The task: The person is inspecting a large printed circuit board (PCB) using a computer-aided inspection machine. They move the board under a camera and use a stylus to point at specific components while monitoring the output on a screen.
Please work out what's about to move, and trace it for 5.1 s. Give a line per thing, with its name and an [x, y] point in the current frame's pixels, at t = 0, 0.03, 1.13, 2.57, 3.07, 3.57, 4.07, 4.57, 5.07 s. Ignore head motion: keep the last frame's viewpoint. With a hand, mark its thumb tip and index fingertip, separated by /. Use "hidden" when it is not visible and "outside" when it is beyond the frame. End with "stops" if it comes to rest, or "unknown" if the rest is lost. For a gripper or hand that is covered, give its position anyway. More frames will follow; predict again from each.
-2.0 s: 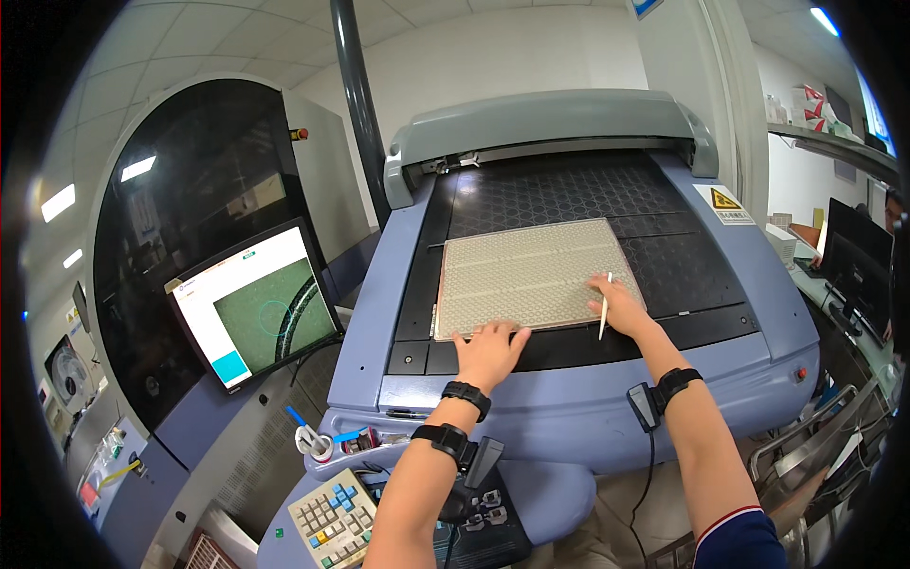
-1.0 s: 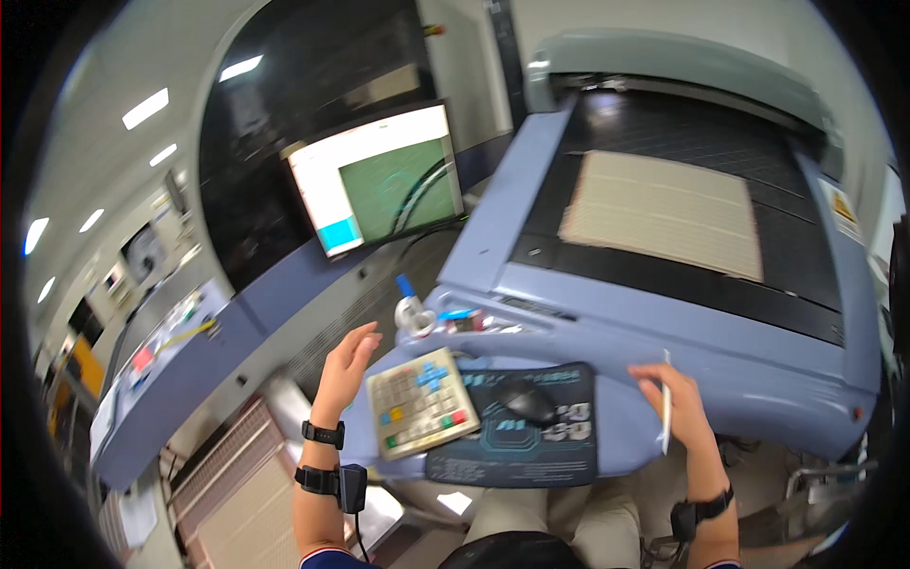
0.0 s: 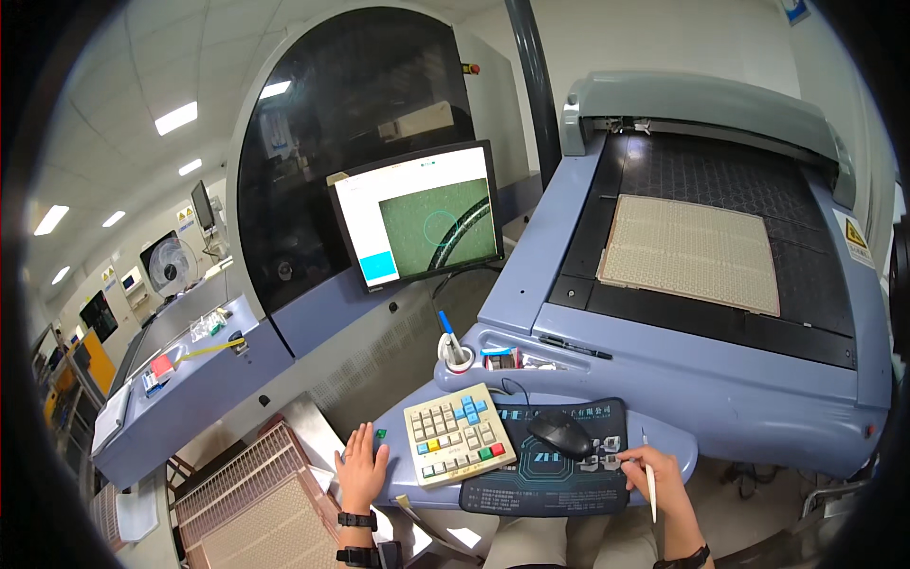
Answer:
white stylus knife: [651, 486] [651, 487] [675, 472] stops
right hand: [625, 466]/[621, 460] [625, 466]/[621, 460] [667, 472]/[626, 475] [655, 478]/[638, 477] stops

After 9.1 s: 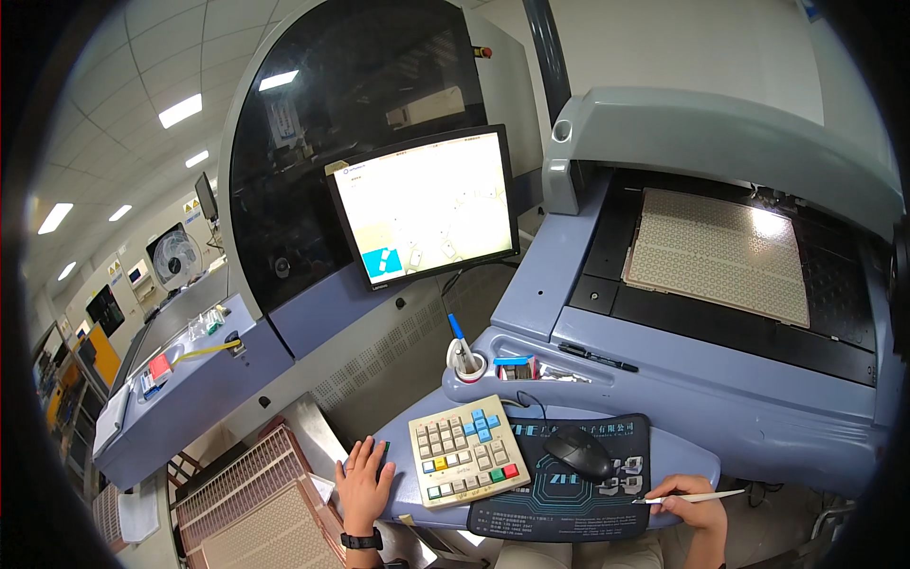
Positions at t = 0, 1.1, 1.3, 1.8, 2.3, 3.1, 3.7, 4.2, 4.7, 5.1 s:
large beige circuit board: [719, 253] [719, 253] [719, 253] [719, 253] [719, 253] [740, 252] [752, 254] [807, 131] [791, 244] [765, 237]
white stylus knife: [688, 498] [688, 500] [687, 500] [688, 500] [692, 493] [747, 326] [755, 310] [818, 246] [786, 328] [767, 298]
left hand: [393, 466]/[382, 445] [392, 467]/[378, 444] [394, 468]/[375, 442] [393, 468]/[363, 438] [391, 466]/[362, 437] [526, 504]/[554, 461] [597, 465]/[609, 441] [703, 311]/[683, 301] [701, 278]/[706, 270] [671, 264]/[660, 261]
right hand: [663, 501]/[652, 498] [661, 502]/[650, 497] [662, 502]/[650, 498] [662, 502]/[651, 498] [672, 492]/[654, 490] [741, 323]/[745, 308] [755, 307]/[754, 296] [818, 233]/[817, 223] [782, 294]/[779, 292] [754, 289]/[754, 274]

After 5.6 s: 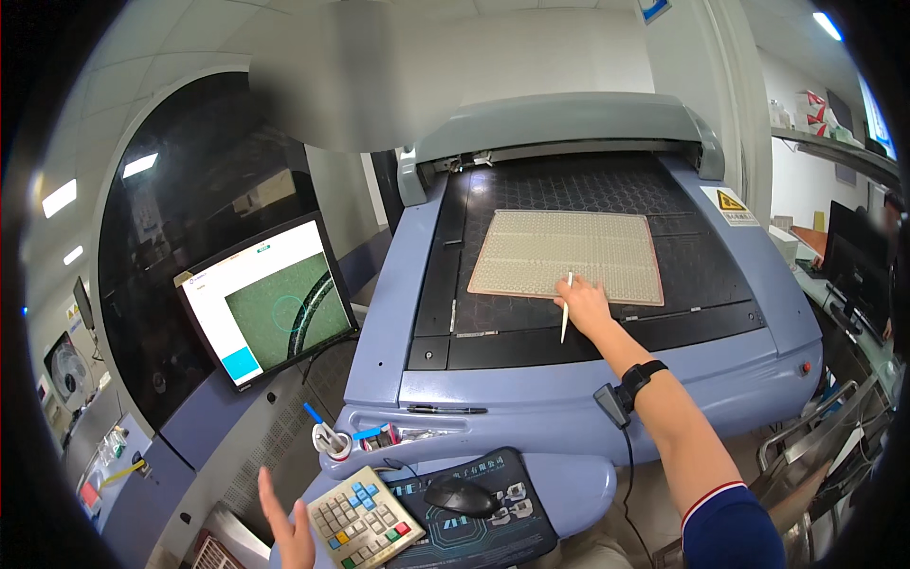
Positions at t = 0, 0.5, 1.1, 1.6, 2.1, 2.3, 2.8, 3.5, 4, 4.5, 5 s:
large beige circuit board: [567, 255] [550, 276] [548, 307] stops
white stylus knife: [566, 306] [566, 334] [552, 493] [552, 520] [548, 521] [547, 521] [549, 525] [548, 526] [548, 526] [549, 529] [586, 475]
left hand: [299, 504]/[268, 472] [307, 542]/[284, 521] [310, 541]/[293, 528] [316, 547]/[294, 533] [311, 545]/[286, 532] [312, 544]/[289, 534] [310, 545]/[289, 535] [307, 545]/[291, 536] [307, 546]/[291, 536] [307, 547]/[290, 537] [342, 515]/[325, 489]
right hand: [556, 300]/[564, 289] [555, 326]/[558, 316] [520, 477]/[508, 468] [515, 517]/[507, 514] [511, 523]/[504, 518] [511, 524]/[503, 517] [511, 524]/[505, 519] [509, 525]/[504, 519] [508, 526]/[503, 519] [508, 528]/[503, 521] [561, 466]/[534, 464]

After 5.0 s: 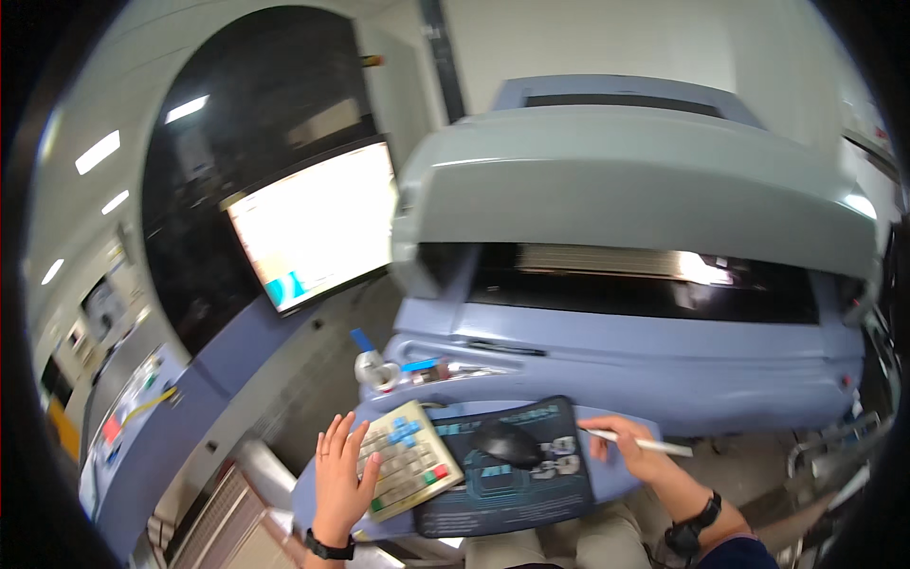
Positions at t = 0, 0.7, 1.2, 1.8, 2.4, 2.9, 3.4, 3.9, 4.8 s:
white stylus knife: [637, 442] [719, 300] [742, 283] [748, 279] stops
left hand: [376, 457]/[361, 427] [657, 304]/[646, 269] [671, 300]/[654, 266] [676, 299]/[658, 266] unknown
right hand: [615, 429]/[585, 422] [701, 287]/[706, 282] [711, 272]/[722, 259] [727, 270]/[726, 277] stops

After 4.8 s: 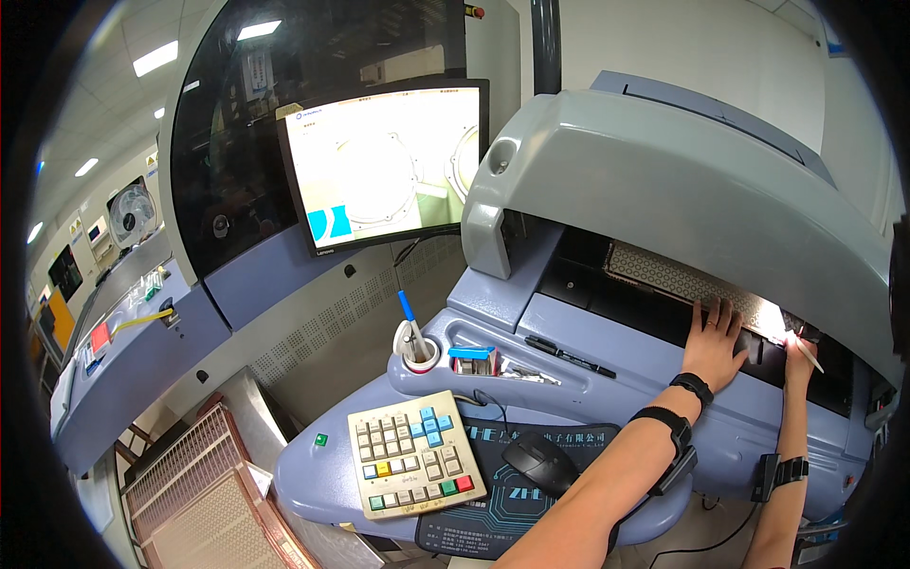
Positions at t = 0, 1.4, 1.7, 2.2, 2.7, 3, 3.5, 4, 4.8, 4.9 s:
white stylus knife: [806, 351] [730, 505] [657, 536] [642, 538] [642, 534] [644, 536] [678, 528] [789, 392] [787, 354] [790, 355]
left hand: [744, 349]/[737, 311] [648, 538]/[677, 478] [318, 458]/[317, 444] [332, 461]/[315, 431] [331, 460]/[310, 430] [330, 460]/[309, 432] [328, 458]/[311, 425] [684, 415]/[695, 371] [730, 347]/[722, 306] [732, 346]/[723, 307]
right hand: [790, 337]/[787, 346] [719, 473]/[700, 462] [627, 510]/[615, 508] [615, 513]/[605, 511] [613, 514]/[605, 509] [613, 516]/[606, 512] [657, 515]/[626, 503] [774, 371]/[775, 364] [765, 338]/[774, 317] [767, 339]/[776, 317]

